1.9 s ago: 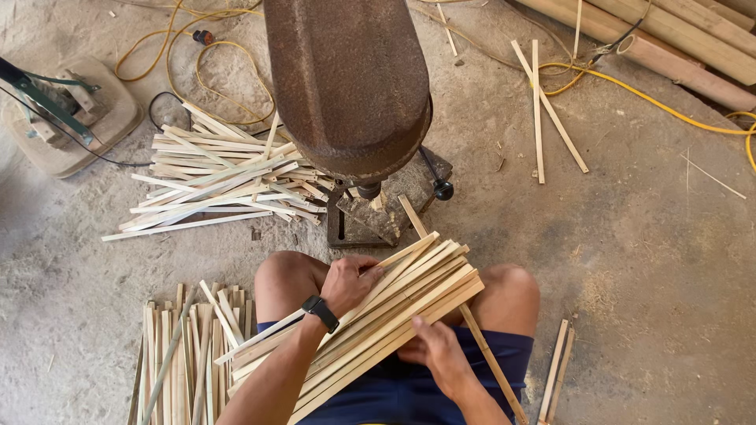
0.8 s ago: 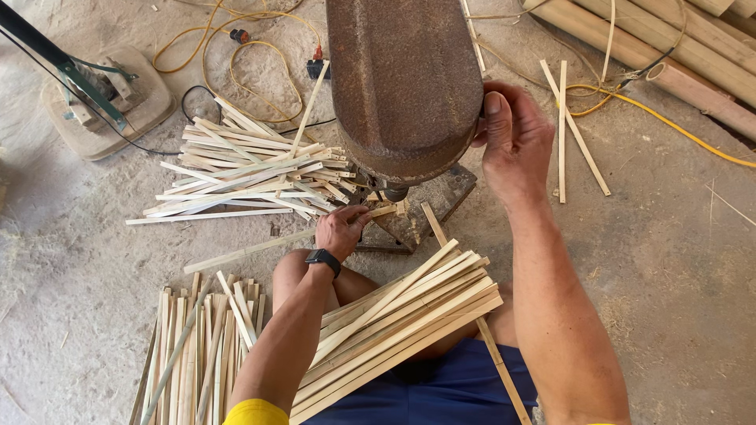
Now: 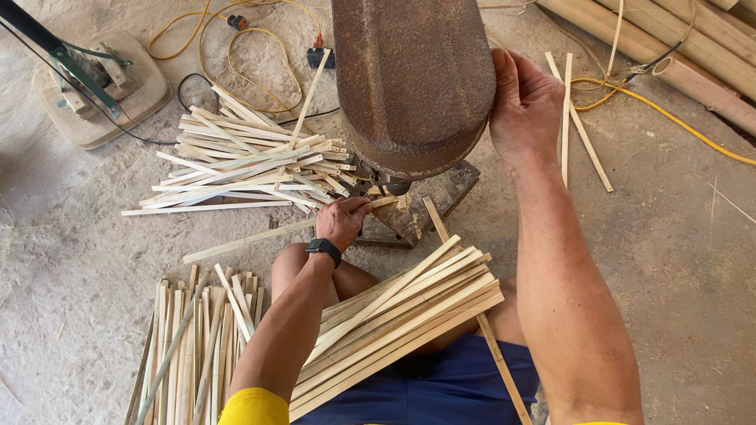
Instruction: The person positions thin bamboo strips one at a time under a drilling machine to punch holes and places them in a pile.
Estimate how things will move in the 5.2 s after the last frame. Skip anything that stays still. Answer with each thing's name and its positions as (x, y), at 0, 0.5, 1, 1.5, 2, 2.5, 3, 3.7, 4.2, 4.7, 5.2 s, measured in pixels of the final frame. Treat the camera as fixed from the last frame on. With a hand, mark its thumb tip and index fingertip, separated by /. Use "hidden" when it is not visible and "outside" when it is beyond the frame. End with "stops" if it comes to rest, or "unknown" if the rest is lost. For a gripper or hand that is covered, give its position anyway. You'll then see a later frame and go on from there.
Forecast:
drill press feed lever with black knob: (494, 104) (499, 107) (498, 128) (494, 115) hidden hidden hidden hidden hidden (494, 111) (493, 121)
thin bamboo strip: (291, 229) (288, 222) (287, 221) (288, 223) (259, 209) (256, 216) stops
thin bamboo strip: hidden hidden hidden hidden hidden (336, 301) (281, 231) (291, 223) (288, 215) stops
left hand: (370, 206)/(367, 200) (372, 205)/(368, 202) (372, 204)/(368, 201) (373, 205)/(368, 202) (331, 197)/(332, 191) (417, 256)/(418, 255) (364, 210)/(362, 206) (370, 204)/(367, 199) stops
right hand: (493, 60)/(480, 58) (503, 88)/(491, 79) (502, 125)/(491, 118) (502, 92)/(487, 94) (489, 65)/(476, 65) (490, 66)/(477, 67) (490, 68)/(476, 69) (488, 57)/(477, 60) (492, 67)/(478, 66) (497, 98)/(483, 94) (498, 116)/(486, 110)

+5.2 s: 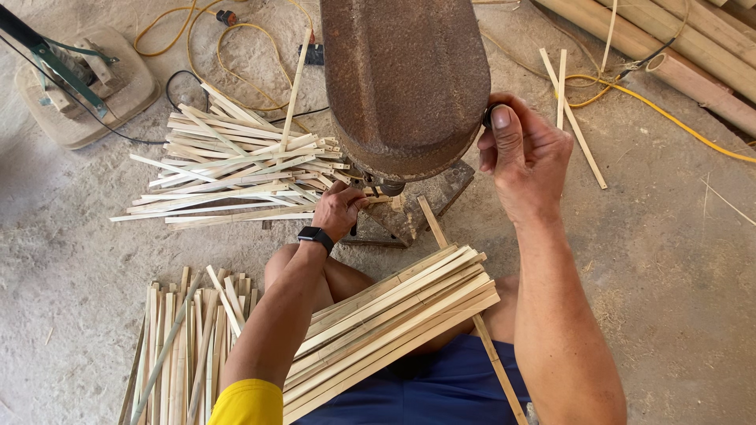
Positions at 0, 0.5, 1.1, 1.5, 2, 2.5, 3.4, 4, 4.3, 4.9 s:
drill press feed lever with black knob: (489, 117) (493, 133) hidden hidden hidden hidden hidden hidden (487, 104) (490, 127)
thin bamboo strip: (281, 213) (280, 213) (282, 217) (255, 218) stops
thin bamboo strip: hidden hidden hidden hidden (411, 246) (290, 230) (279, 225) stops
left hand: (367, 200)/(363, 197) (367, 201)/(363, 197) (367, 199)/(363, 196) (339, 197)/(335, 190) (410, 253)/(407, 251) (362, 213)/(364, 208) (361, 204)/(359, 199) stops
right hand: (495, 112)/(483, 106) (499, 136)/(487, 127) (491, 61)/(474, 82) (489, 50)/(468, 66) (487, 57)/(467, 72) (485, 59)/(466, 75) (483, 60)/(465, 70) (487, 77)/(470, 84) (492, 96)/(476, 92) (496, 127)/(480, 118)

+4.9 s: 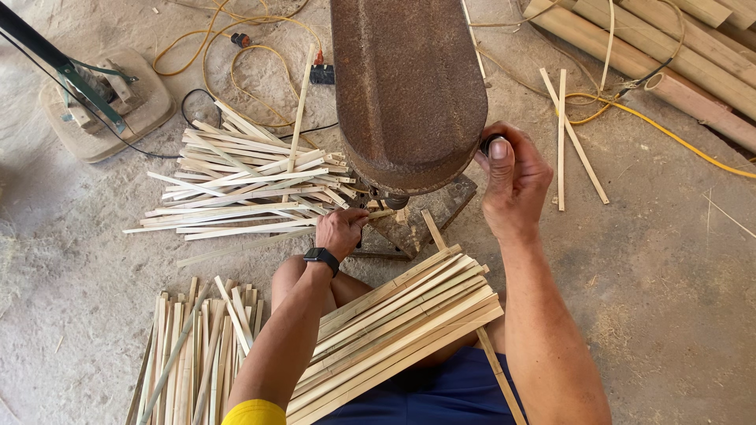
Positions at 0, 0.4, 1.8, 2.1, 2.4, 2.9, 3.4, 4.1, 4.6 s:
drill press feed lever with black knob: (490, 145) (494, 164) hidden hidden hidden hidden hidden (487, 123) (488, 132)
thin bamboo strip: (286, 238) (286, 239) (257, 234) stops
thin bamboo strip: hidden hidden (361, 279) (346, 273) (283, 267) (286, 249) stops
left hand: (365, 217)/(366, 214) (365, 218)/(366, 215) (381, 259)/(381, 257) (368, 249)/(370, 253) (356, 225)/(360, 220) (358, 219)/(354, 217) stops
right hand: (496, 145)/(481, 137) (497, 168)/(483, 156) (483, 79)/(470, 80) (482, 78)/(470, 82) (480, 79)/(468, 82) (478, 73)/(468, 79) (483, 74)/(473, 75) (490, 115)/(480, 108) (495, 128)/(486, 114)

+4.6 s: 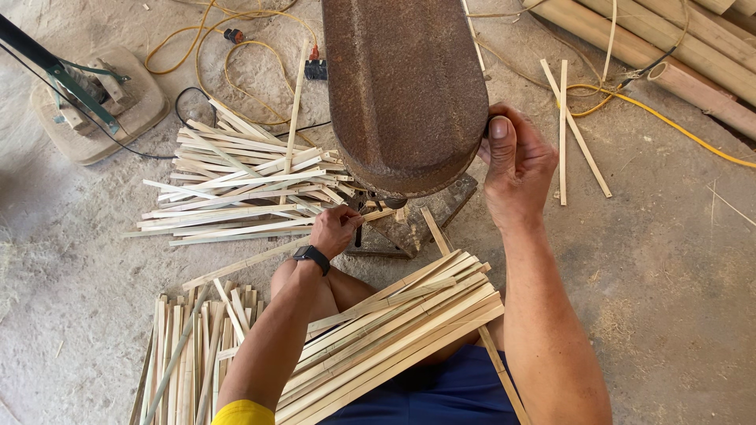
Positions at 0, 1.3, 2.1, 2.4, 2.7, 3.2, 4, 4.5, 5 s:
drill press feed lever with black knob: (488, 129) (496, 161) hidden hidden hidden hidden hidden (488, 120) (490, 132)
thin bamboo strip: (288, 248) (287, 248) (255, 236) stops
thin bamboo strip: (343, 315) (343, 315) (343, 315) (325, 310) (286, 284) (279, 246) (287, 248) stops
left hand: (360, 217)/(357, 216) (360, 217)/(356, 215) (390, 265)/(383, 249) (405, 284)/(402, 283) (364, 242)/(374, 236) (361, 224)/(360, 216) (369, 219)/(367, 213) stops
right hand: (496, 125)/(485, 109) (498, 165)/(483, 150) (478, 62)/(468, 64) (482, 68)/(474, 65) (480, 69)/(466, 73) (483, 70)/(470, 71) (486, 82)/(473, 84) (492, 116)/(481, 107) (496, 134)/(485, 121)

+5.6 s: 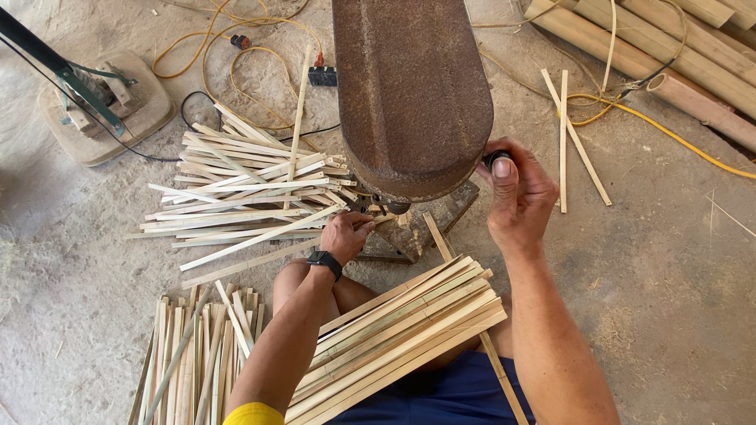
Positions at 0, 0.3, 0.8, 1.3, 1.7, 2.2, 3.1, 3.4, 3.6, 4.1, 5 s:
drill press feed lever with black knob: (499, 161) (494, 136) hidden hidden hidden hidden (497, 118) (495, 134) (495, 141) (496, 150) hidden
thin bamboo strip: (288, 250) (289, 251) (253, 220) (259, 233) stops
thin bamboo strip: hidden hidden hidden (353, 313) (296, 288) (283, 240) (285, 237) stops
left hand: (372, 224)/(370, 218) (373, 223)/(371, 218) (345, 218)/(341, 205) (421, 276)/(420, 272) (376, 246)/(380, 243) (358, 222)/(358, 217) (365, 219)/(365, 216) stops
right hand: (500, 163)/(487, 150) (500, 127)/(485, 124) (490, 71)/(477, 75) (493, 78)/(484, 77) (491, 80)/(480, 79) (490, 82)/(478, 82) (498, 113)/(487, 110) (498, 130)/(488, 120) (499, 141)/(488, 129) (497, 149)/(484, 138) (484, 76)/(470, 85)

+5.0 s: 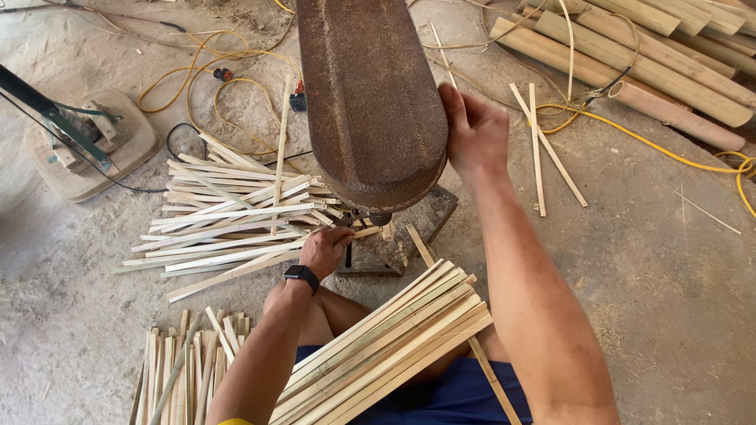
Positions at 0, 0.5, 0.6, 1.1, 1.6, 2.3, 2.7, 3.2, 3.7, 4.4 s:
drill press feed lever with black knob: hidden hidden hidden hidden hidden (449, 138) (450, 150) (456, 160) (461, 174) hidden
thin bamboo strip: (270, 253) (257, 260) stops
thin bamboo strip: hidden hidden (358, 329) (274, 277) (278, 256) (277, 256) (277, 256) (277, 256) (278, 256) (249, 252)
left hand: (350, 238)/(352, 232) (387, 276)/(385, 276) (410, 291)/(409, 292) (344, 247)/(346, 244) (349, 238)/(347, 233) (347, 237)/(346, 231) (348, 237)/(346, 232) (347, 237)/(345, 232) (349, 237)/(347, 232) (346, 247)/(348, 238)
right hand: (445, 92)/(434, 100) (436, 85)/(425, 93) (436, 87)/(426, 95) (438, 90)/(428, 98) (438, 91)/(431, 96) (451, 135)/(442, 129) (454, 146)/(444, 138) (457, 159)/(445, 148) (464, 173)/(451, 163) (437, 90)/(430, 93)

